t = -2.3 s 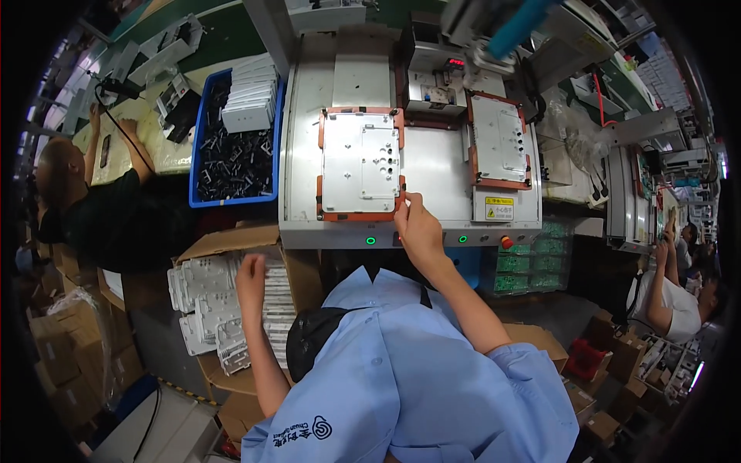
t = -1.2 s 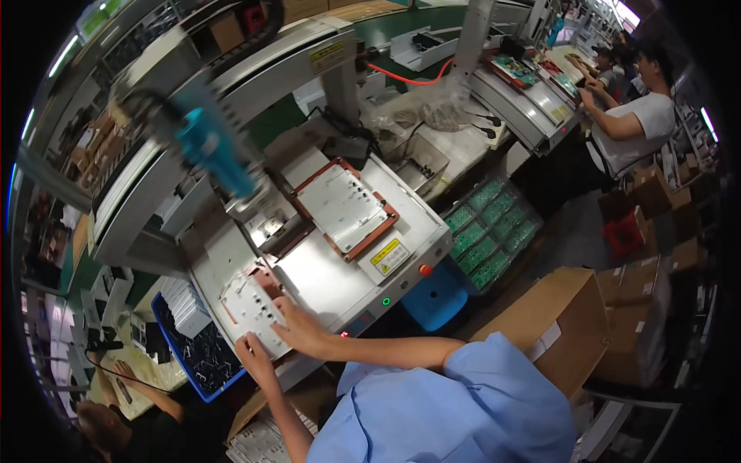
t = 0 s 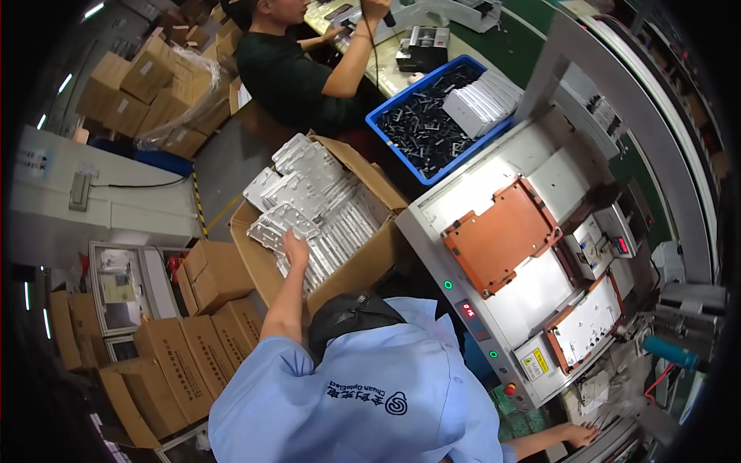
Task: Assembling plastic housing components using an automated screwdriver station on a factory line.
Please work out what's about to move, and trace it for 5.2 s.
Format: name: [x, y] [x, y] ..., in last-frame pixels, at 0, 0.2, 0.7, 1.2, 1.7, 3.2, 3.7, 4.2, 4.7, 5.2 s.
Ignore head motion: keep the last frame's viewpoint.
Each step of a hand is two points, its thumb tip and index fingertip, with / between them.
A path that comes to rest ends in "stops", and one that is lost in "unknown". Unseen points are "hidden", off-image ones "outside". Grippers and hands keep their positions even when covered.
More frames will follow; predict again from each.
white ribbed housing: hidden hidden hidden hidden hidden [434, 237] [415, 211] [387, 191] [348, 191] [343, 189]
white ribbed housing: hidden hidden [306, 226] [316, 199] [336, 221] [329, 213] stops
small black plastic insert: hidden hidden hidden hidden [431, 136] [474, 229] [470, 221] [430, 190] [369, 180] [366, 180]
flat white cover plate: hidden hidden hidden hidden hidden hidden hidden [435, 101] [460, 111] [464, 119]
left hand: [304, 237]/[290, 225] [299, 225]/[286, 210] [289, 232]/[289, 221] [294, 210]/[294, 201] [328, 208]/[327, 201] [409, 305]/[430, 289] [403, 228]/[407, 201] [377, 214]/[378, 189] [333, 194]/[338, 184] [329, 191]/[333, 182]
right hand: [596, 429]/[600, 428] [622, 390]/[630, 382] [421, 148]/[426, 146] [443, 143]/[450, 140] [433, 133]/[441, 133] [475, 244]/[473, 241] [468, 235]/[476, 231] [429, 207]/[440, 203] [467, 127]/[473, 113] [471, 123]/[477, 113]

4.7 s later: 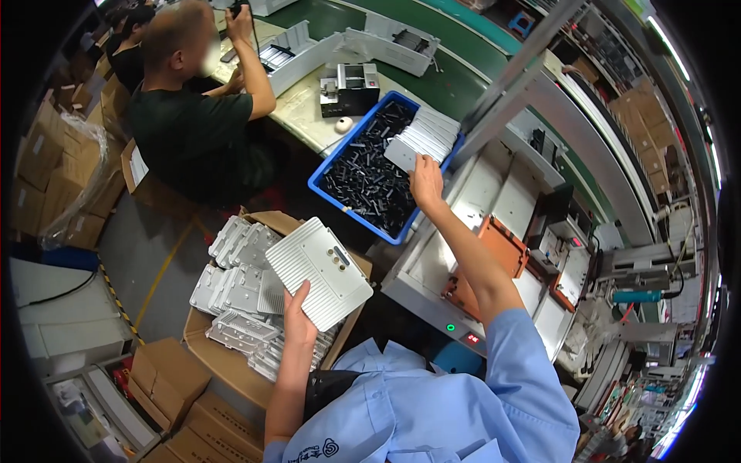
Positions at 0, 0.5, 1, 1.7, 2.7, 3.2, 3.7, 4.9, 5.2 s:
white ribbed housing: [320, 273] [309, 270] [331, 263] [331, 278] [371, 231] [341, 242] [372, 261] [443, 300] [455, 292]
small black plastic insert: [340, 256] [334, 256] [355, 246] [352, 257] hidden hidden hidden hidden hidden
flat white cover plate: [403, 155] [401, 160] [399, 181] [399, 183] [376, 185] [343, 209] [379, 244] [459, 287] [467, 284]
flat white cover plate: hidden hidden hidden hidden hidden [405, 163] [400, 188] stops
left hand: [307, 284]/[301, 267] [299, 281]/[292, 265] [318, 273]/[312, 255] [319, 286]/[310, 269] [363, 217]/[371, 216] [327, 236]/[334, 240] [354, 253]/[359, 251] [430, 293]/[389, 240] [432, 293]/[406, 248]
right hand: [412, 170]/[418, 156] [409, 163]/[415, 153] [406, 172]/[411, 169] [404, 173]/[406, 175] [387, 187]/[390, 185] [416, 160]/[418, 162] [391, 233]/[378, 215] [460, 294]/[458, 266] [459, 286]/[457, 261]

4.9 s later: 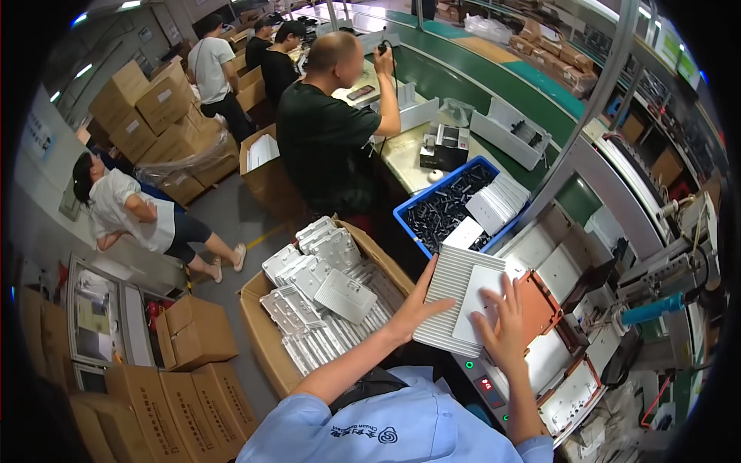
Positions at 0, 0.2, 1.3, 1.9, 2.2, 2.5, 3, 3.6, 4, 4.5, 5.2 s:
white ribbed housing: [459, 301] [470, 296] [523, 338] [528, 325] [524, 315] stops
left hand: [454, 303]/[437, 256] [455, 302]/[447, 263] [497, 339]/[497, 295] [507, 328]/[518, 294] [509, 342]/[527, 317] [502, 348]/[525, 326] [503, 346]/[525, 325] [506, 345]/[527, 326] [510, 347]/[528, 329] [464, 354]/[475, 352] [450, 350]/[442, 345]
right hand: [482, 319]/[485, 290] [481, 305]/[487, 290] [520, 358]/[536, 341] [540, 340]/[536, 336] [535, 329]/[530, 328] [535, 329]/[536, 336] [551, 309]/[553, 304] [497, 362]/[505, 366] [501, 366]/[506, 364] [497, 393]/[502, 388] [547, 445]/[549, 443]

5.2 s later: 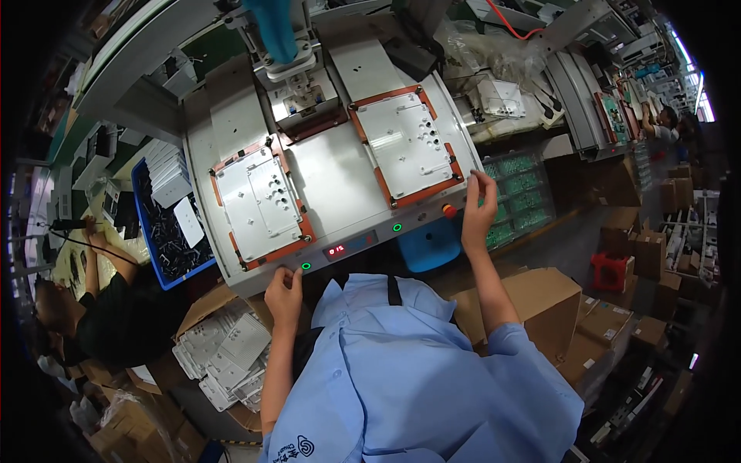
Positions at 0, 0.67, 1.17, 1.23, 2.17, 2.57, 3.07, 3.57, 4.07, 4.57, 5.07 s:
white ribbed housing: [406, 145] [406, 145] [406, 145] [406, 145] [406, 145] [403, 141] [487, 68] [512, 93] [502, 92] stops
white ribbed housing: [244, 340] [244, 340] [244, 340] [244, 340] [244, 340] [244, 340] [244, 340] [244, 340] [244, 340] [237, 345] [209, 389]
left hand: [299, 272]/[291, 280] [303, 270]/[291, 282] [255, 301]/[258, 306] [242, 314]/[243, 315] [262, 329]/[270, 325] [254, 335]/[262, 324] [255, 311]/[262, 304] [285, 327]/[286, 323] [279, 331]/[284, 333] [261, 340]/[263, 341] [237, 380]/[237, 370]
right hand: [472, 182]/[470, 176] [456, 174]/[458, 163] [455, 171]/[458, 163] [455, 169]/[457, 161] [406, 89]/[410, 91] [403, 135]/[426, 120] [503, 95]/[499, 92] [524, 93]/[524, 94] [542, 100]/[543, 104] [222, 266]/[221, 261] [202, 235]/[199, 228]

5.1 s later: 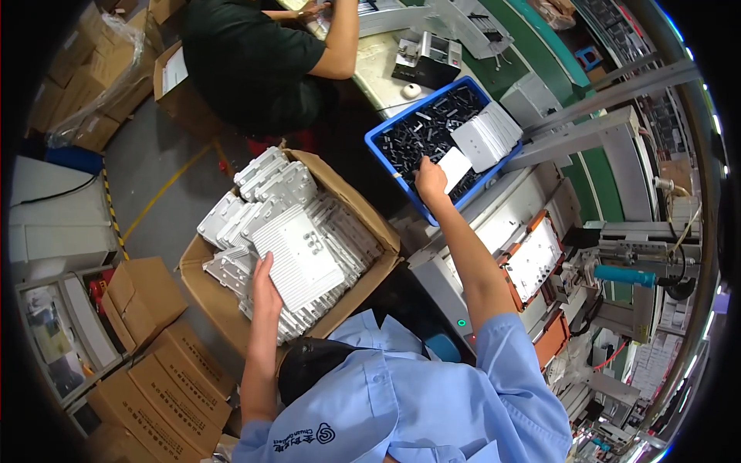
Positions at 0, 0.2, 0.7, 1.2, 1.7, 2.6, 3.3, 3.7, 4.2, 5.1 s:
white ribbed housing: [298, 256] [302, 239] [371, 229] [379, 242] [358, 225] [448, 271] [561, 382] [556, 361] [548, 352] [554, 344]
small black plastic insert: hidden hidden [391, 208] [390, 230] [379, 219] hidden hidden hidden hidden hidden
flat white cover plate: [453, 168] [453, 168] [453, 168] [453, 168] [448, 166] [447, 243] hidden hidden hidden hidden
left hand: [270, 252]/[276, 244] [279, 239]/[283, 228] [333, 225]/[336, 210] [329, 228]/[335, 214] [322, 223]/[327, 211] [398, 248]/[401, 228] [515, 360]/[532, 370] [531, 361]/[548, 356] [517, 358]/[534, 343] [515, 363]/[537, 346]
right hand: [418, 170]/[424, 166] [423, 168]/[427, 165] [395, 213]/[399, 206] [401, 217]/[388, 207] [435, 158]/[466, 155] [430, 263]/[453, 231] [566, 379]/[559, 365] [549, 364]/[553, 357] [562, 348]/[564, 342] [529, 373]/[535, 370]

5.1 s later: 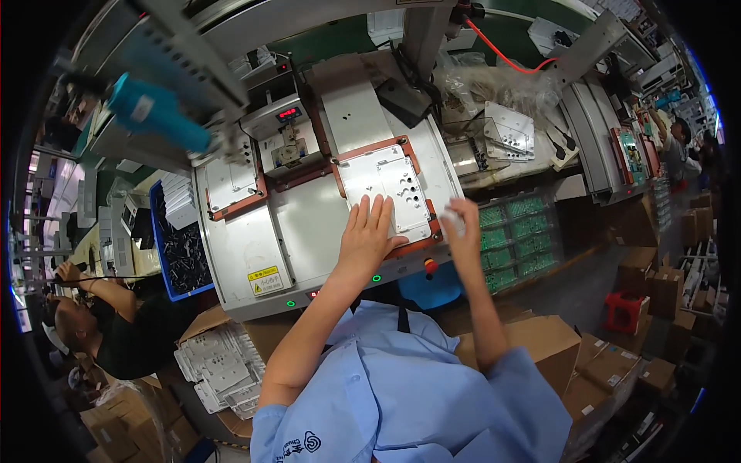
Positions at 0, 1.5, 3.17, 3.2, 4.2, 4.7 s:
white ribbed housing: hidden hidden [226, 376] [224, 376] [242, 366] [260, 360]
small black plastic insert: hidden hidden [199, 258] [196, 266] [201, 363] [218, 356]
left hand: [403, 238]/[389, 200] [301, 290]/[300, 270] [217, 390]/[216, 387] [214, 391]/[213, 387] [228, 336]/[257, 330] [258, 326]/[294, 339]
right hand: [444, 213]/[447, 201] [389, 275]/[395, 275] [200, 261]/[201, 255] [198, 270]/[199, 263] [210, 351]/[193, 358] [228, 346]/[209, 353]

